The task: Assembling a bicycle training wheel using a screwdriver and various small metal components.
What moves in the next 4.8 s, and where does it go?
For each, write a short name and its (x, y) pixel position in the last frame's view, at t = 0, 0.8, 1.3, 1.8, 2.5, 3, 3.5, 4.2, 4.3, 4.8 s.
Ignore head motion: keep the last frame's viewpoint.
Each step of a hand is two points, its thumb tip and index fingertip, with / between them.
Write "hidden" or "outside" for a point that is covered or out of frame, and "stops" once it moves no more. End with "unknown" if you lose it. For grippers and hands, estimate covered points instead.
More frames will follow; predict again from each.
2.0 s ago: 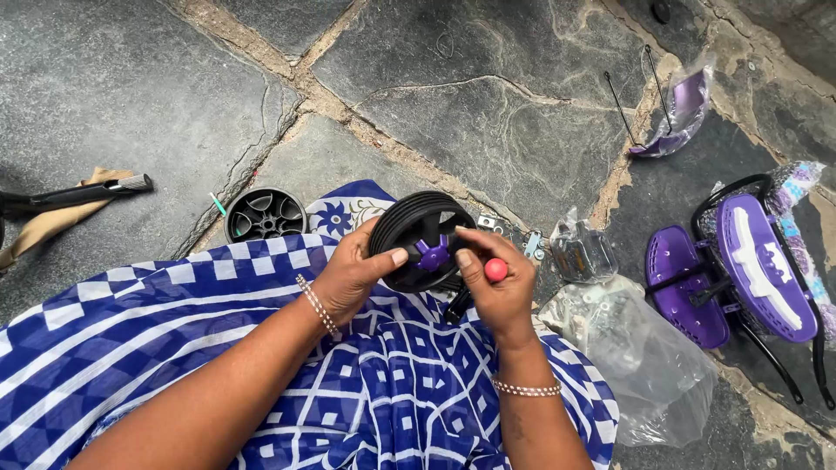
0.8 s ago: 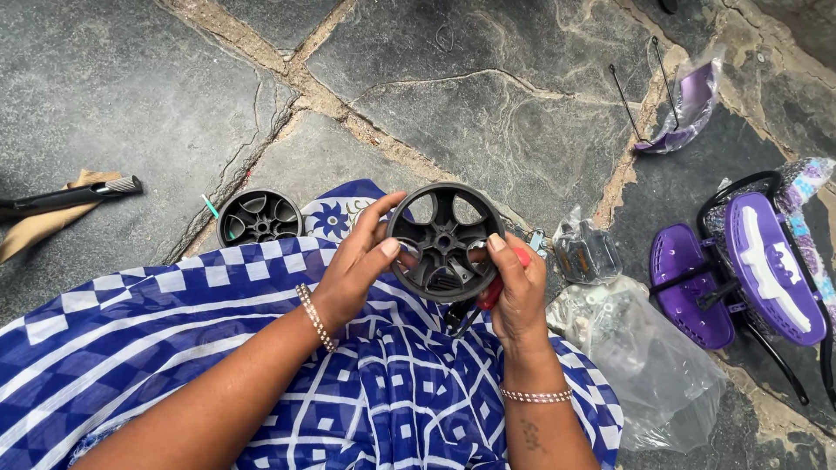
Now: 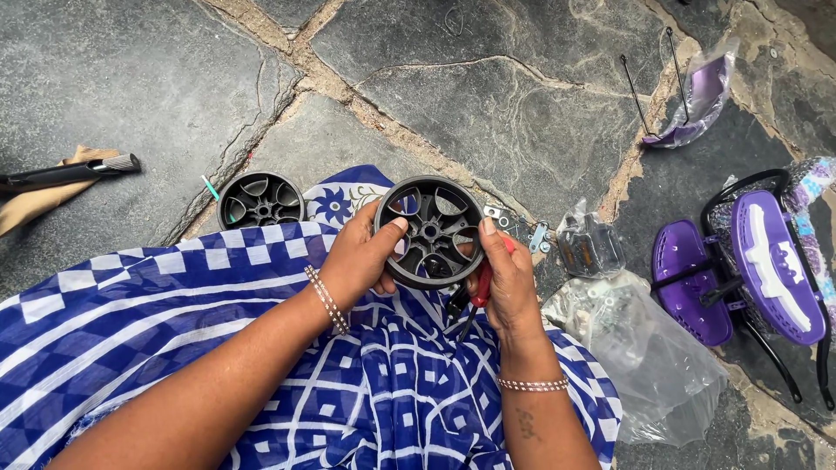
black plastic training wheel: (430, 232) (418, 244) (418, 247) (421, 249) (430, 254) (437, 266) (435, 261) (424, 247) (424, 249) (386, 197)
red-handled screwdriver: (485, 282) (561, 287) (507, 284) (452, 292) (451, 302) (438, 303) (455, 301) (445, 291) (447, 291) (457, 283)
left hand: (402, 223)/(403, 211) (400, 221)/(386, 208) (403, 224)/(391, 213) (413, 239)/(398, 213) (402, 280)/(414, 217) (401, 282)/(428, 231) (417, 284)/(419, 225) (406, 265)/(401, 215) (406, 266)/(401, 215) (377, 210)/(349, 176)
right hand: (490, 222)/(466, 242) (666, 279)/(607, 301) (497, 265)/(483, 289) (455, 305)/(457, 280) (450, 305)/(446, 319) (431, 306)/(440, 293) (446, 310)/(455, 291) (440, 304)/(452, 278) (443, 306)/(454, 279) (455, 301)/(467, 273)

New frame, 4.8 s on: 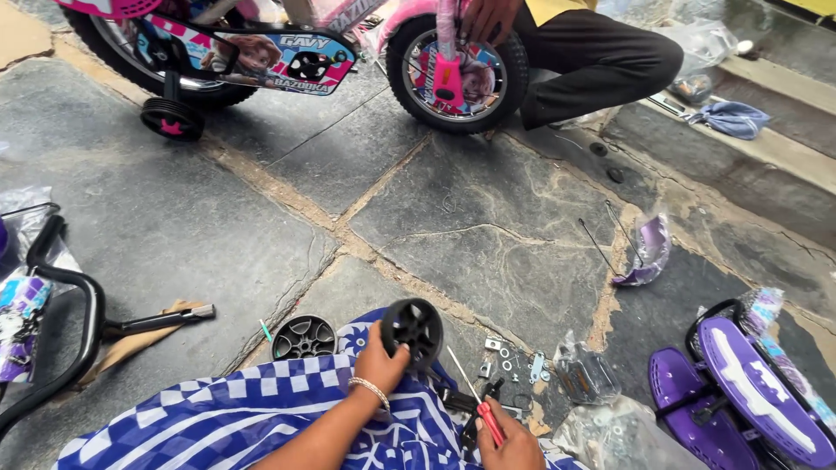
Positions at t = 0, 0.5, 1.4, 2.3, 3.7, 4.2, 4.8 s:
black plastic training wheel: (411, 333) (433, 337) (445, 335) (455, 355) stops
black plastic training wheel: (304, 341) (304, 341) (304, 341) (304, 341) (364, 327) (360, 329) (354, 328)
red-handled screwdriver: (483, 410) (493, 364) (477, 350) (493, 335) (391, 357) (367, 339) (358, 347)
left hand: (405, 346)/(380, 319) (423, 348)/(408, 328) (427, 349)/(418, 326) (378, 287)/(369, 263) (364, 314)/(347, 311) (364, 319)/(350, 312) (364, 324)/(352, 315)
right hand: (483, 428)/(491, 399) (494, 370)/(492, 363) (475, 358)/(482, 346) (489, 344)/(489, 339) (404, 374)/(401, 360) (382, 349)/(382, 346) (373, 361)/(377, 352)

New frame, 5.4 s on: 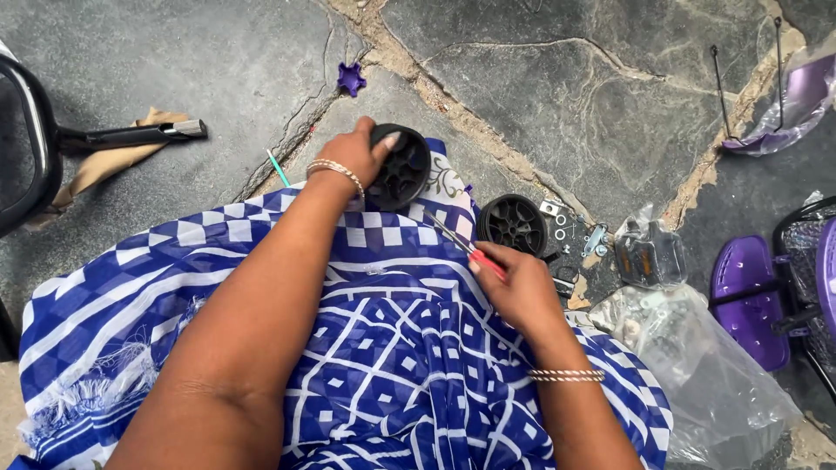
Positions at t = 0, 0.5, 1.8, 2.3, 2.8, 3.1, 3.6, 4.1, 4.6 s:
black plastic training wheel: (512, 228) (512, 228) (418, 141) (456, 155) (469, 182) (474, 204) (498, 213) (512, 237) (512, 231)
black plastic training wheel: (396, 166) (373, 131) stops
red-handled screwdriver: (478, 257) (613, 246) (557, 222) stops
black slotted wheel bracket: (533, 275) (533, 275) (533, 275) (533, 275) (543, 271) (558, 266) (609, 261) (630, 325) (633, 320)
left hand: (395, 142)/(372, 134) (424, 161)/(422, 117) (434, 150)/(432, 139) (407, 106)/(481, 136) (447, 157)/(486, 169) (445, 182)/(482, 195) (475, 199)/(485, 176) (498, 220)/(514, 192) (497, 221)/(501, 197)
right hand: (477, 266)/(485, 244) (566, 240)/(577, 236) (497, 240)/(520, 207) (560, 253)/(568, 254) (528, 248)/(551, 245) (526, 249)/(559, 226) (575, 226)/(614, 190) (525, 259)/(543, 200) (572, 267)/(552, 198)

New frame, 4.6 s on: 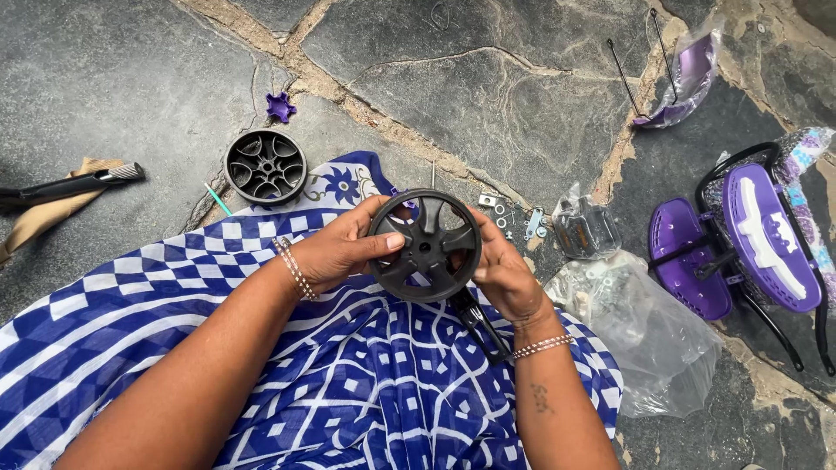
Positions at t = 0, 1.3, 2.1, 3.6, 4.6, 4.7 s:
black plastic training wheel: (425, 245) (430, 251) (399, 207) (389, 222) (411, 230) (412, 232)
black slotted wheel bracket: (478, 326) hidden (458, 257) (409, 150) (417, 152) (415, 157)
small metal washer: (502, 222) (502, 222) (502, 222) (502, 222) (420, 230) (420, 235)
left hand: (401, 239)/(411, 214) (405, 248)/(408, 225) (374, 209)/(399, 215) (370, 233)/(377, 217) (397, 243)/(402, 225) (400, 246)/(403, 225)
right hand: (478, 273)/(458, 208) (460, 258)/(460, 208) (484, 224)/(463, 204) (499, 238)/(505, 233) (428, 240)/(424, 224) (430, 244)/(422, 224)

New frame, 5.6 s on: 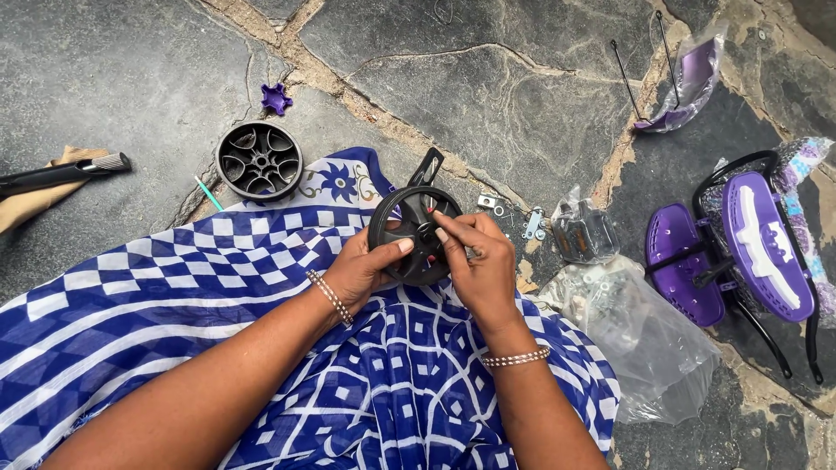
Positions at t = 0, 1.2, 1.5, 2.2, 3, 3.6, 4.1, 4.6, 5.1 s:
black plastic training wheel: (417, 235) (406, 223) (410, 231) (421, 242) (417, 227) (423, 226) (422, 225) (432, 234) (432, 245)
black slotted wheel bracket: (426, 170) (419, 155) (424, 157) (438, 160) (421, 152) (423, 145) (420, 142) (449, 151) (459, 183)
small metal washer: (426, 232) (410, 224) (416, 233) (431, 248) (425, 228) (430, 229) (428, 227) (435, 238) (437, 247)
thin metal cotter pin: hidden hidden hidden (507, 204) (420, 251) (422, 241) (425, 238) (430, 245) (430, 250)
left hand: (406, 243)/(408, 227) (393, 233)/(398, 220) (397, 242)/(396, 222) (411, 261)/(417, 228) (405, 239)/(407, 223) (408, 243)/(408, 220) (408, 242)/(408, 218) (409, 247)/(412, 226) (419, 248)/(425, 234)
right hand: (442, 233)/(436, 212) (534, 226)/(538, 223) (502, 226)/(513, 226) (521, 201)/(518, 194) (427, 266)/(422, 261) (426, 259)/(417, 251) (427, 257)/(420, 247) (425, 257)/(468, 235) (480, 224)/(486, 201)

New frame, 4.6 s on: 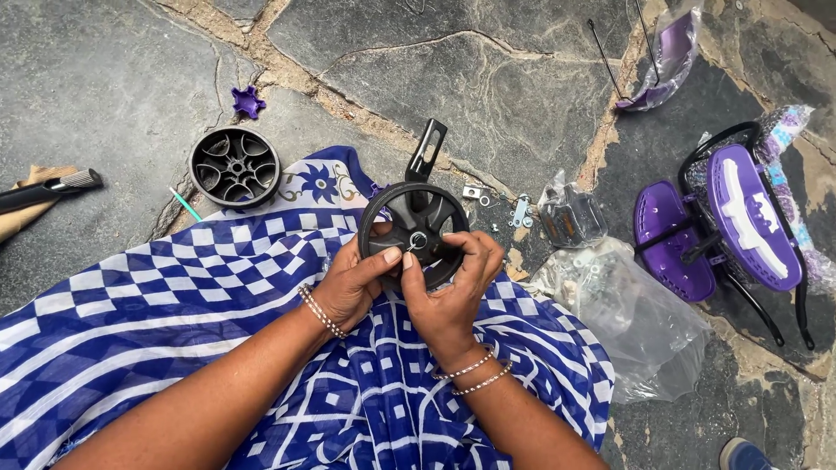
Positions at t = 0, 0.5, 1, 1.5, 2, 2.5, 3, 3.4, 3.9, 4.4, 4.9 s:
black plastic training wheel: (414, 236) (417, 246) (410, 250) (410, 246) (409, 249) (402, 252) (399, 252) (390, 255) (380, 248) stops
black slotted wheel bracket: (426, 150) (439, 181) (429, 190) (449, 180) (447, 188) (437, 191) (432, 194) (426, 192) (427, 209) (426, 208) (422, 204)
small metal washer: (418, 240) (422, 248) (417, 251) (416, 251) (413, 252) (407, 253) (403, 254) (392, 259) (381, 247) stops
thin metal cotter pin: (411, 248) (416, 252) (412, 256) (414, 252) (416, 252) (409, 254) (407, 253) (396, 257) (385, 247) stops
left hand: (392, 251)/(396, 228) (403, 251)/(410, 236) (402, 266)/(404, 248) (408, 264)/(395, 214) (408, 264)/(399, 225) (396, 263)/(397, 232) (396, 263)/(377, 205) (381, 268)/(364, 219) (379, 256)/(356, 218) (369, 255)/(354, 216) (368, 247)/(356, 213)
right hand: (409, 260)/(449, 236) (464, 222)/(469, 197) (445, 226)/(431, 209) (444, 229)/(438, 205) (443, 227)/(435, 208) (431, 229)/(423, 214) (422, 233)/(419, 215) (411, 237)/(415, 216) (450, 213)/(427, 220) (414, 239)/(430, 217) (421, 232)/(435, 220)

